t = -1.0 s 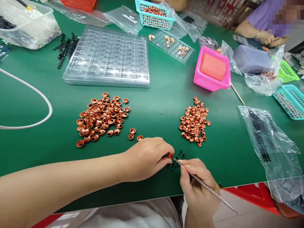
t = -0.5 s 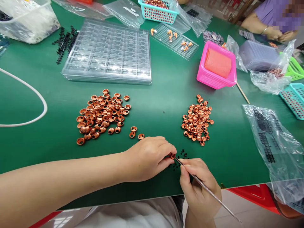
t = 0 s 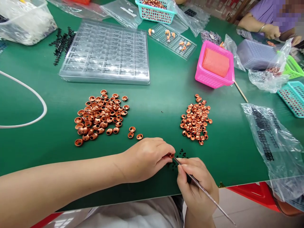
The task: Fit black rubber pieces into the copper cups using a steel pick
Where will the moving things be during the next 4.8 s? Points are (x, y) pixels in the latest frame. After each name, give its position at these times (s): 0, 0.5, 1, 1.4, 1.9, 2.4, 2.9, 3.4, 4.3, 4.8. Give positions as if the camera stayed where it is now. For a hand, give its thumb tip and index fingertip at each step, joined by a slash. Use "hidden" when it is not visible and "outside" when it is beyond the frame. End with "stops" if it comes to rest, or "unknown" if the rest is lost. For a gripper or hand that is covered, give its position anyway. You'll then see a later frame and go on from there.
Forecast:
steel tweezers: (204, 191) (204, 192) (206, 192) (207, 189) (208, 192) (219, 187) (212, 191) (211, 193) stops
left hand: (171, 157)/(173, 156) (171, 157)/(173, 157) (171, 157)/(174, 157) (169, 159)/(172, 162) (172, 160)/(174, 163) (175, 163)/(177, 162) (172, 161)/(176, 160) stops
right hand: (180, 169)/(181, 168) (181, 170)/(182, 172) (182, 170)/(182, 170) (183, 171)/(184, 171) (182, 172)/(184, 172) (194, 172)/(200, 174) (185, 172)/(190, 173) (184, 172)/(188, 173) stops

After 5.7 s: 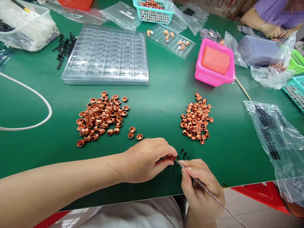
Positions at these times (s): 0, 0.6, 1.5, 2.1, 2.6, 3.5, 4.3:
steel tweezers: (210, 193) (210, 194) (209, 191) (206, 198) (222, 194) (217, 208) (187, 206)
copper cup: (173, 158) (173, 159) (172, 159) (172, 160) (175, 160) (175, 163) (173, 173)
left hand: (172, 159)/(177, 160) (172, 160)/(177, 161) (171, 160)/(174, 162) (172, 160)/(174, 163) (176, 164)/(178, 163) (176, 169)/(176, 167) (174, 173)/(177, 178)
right hand: (184, 172)/(186, 172) (183, 171)/(185, 172) (183, 172)/(185, 171) (182, 174)/(181, 174) (192, 175)/(199, 177) (200, 185)/(190, 173) (181, 186)/(172, 177)

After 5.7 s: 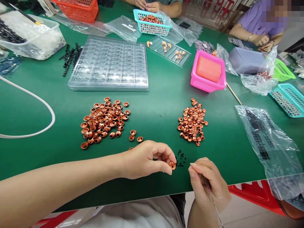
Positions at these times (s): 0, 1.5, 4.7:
steel tweezers: (212, 200) (200, 193) (231, 169)
left hand: (173, 173)/(173, 166) (152, 149)/(154, 145) (159, 141)/(161, 144)
right hand: (191, 169)/(192, 168) (186, 171)/(185, 169) (248, 162)/(218, 153)

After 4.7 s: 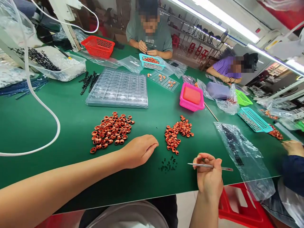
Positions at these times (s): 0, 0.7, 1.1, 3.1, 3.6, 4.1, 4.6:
steel tweezers: (210, 167) (208, 167) (207, 168) hidden (198, 167) stops
copper cup: hidden hidden (164, 151) hidden (155, 155) (155, 156) (155, 158)
left hand: (156, 146)/(157, 149) (167, 150)/(167, 152) (163, 154)/(163, 150) (158, 156)/(154, 157) (154, 158)/(158, 153) (154, 160)/(159, 154) (155, 162)/(157, 157)
right hand: (220, 159)/(201, 156) (207, 161)/(198, 162) (195, 163)/(197, 160) unknown

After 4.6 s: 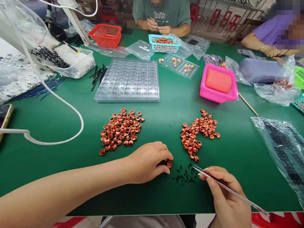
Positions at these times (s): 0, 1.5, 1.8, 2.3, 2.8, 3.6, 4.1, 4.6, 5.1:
steel tweezers: (230, 190) (225, 196) (224, 197) (225, 197) (219, 200) (216, 202) (211, 209) (211, 210) (213, 207)
copper cup: (169, 164) (179, 159) (179, 159) (179, 160) (180, 167) stops
left hand: (169, 170)/(171, 164) (178, 161)/(181, 160) (178, 162)/(181, 161) (177, 163)/(181, 161) (179, 170)/(183, 168) stops
right hand: (210, 179)/(212, 176) (205, 187)/(207, 186) (203, 187)/(205, 186) (203, 186)/(204, 186) (199, 184)/(204, 186) (194, 183)/(196, 183) (189, 185)/(191, 184) (190, 186)/(191, 185) (192, 186)/(193, 184)

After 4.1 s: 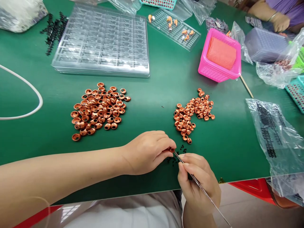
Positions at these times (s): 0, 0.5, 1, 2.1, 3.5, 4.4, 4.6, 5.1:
steel tweezers: (202, 188) (202, 189) (204, 186) (197, 190) (198, 191) (229, 193) (230, 192) (206, 181)
left hand: (172, 151)/(175, 151) (173, 151)/(175, 151) (173, 152)/(176, 153) (167, 150)/(170, 153) (169, 150)/(171, 153) (175, 158)/(177, 157) (175, 157)/(177, 158) (173, 154)/(175, 153)
right hand: (181, 166)/(183, 167) (182, 167)/(183, 168) (184, 167)/(185, 167) (178, 167)/(177, 165) (178, 168)/(178, 167) (218, 182)/(212, 176) (222, 184)/(213, 175) (188, 168)/(192, 167)

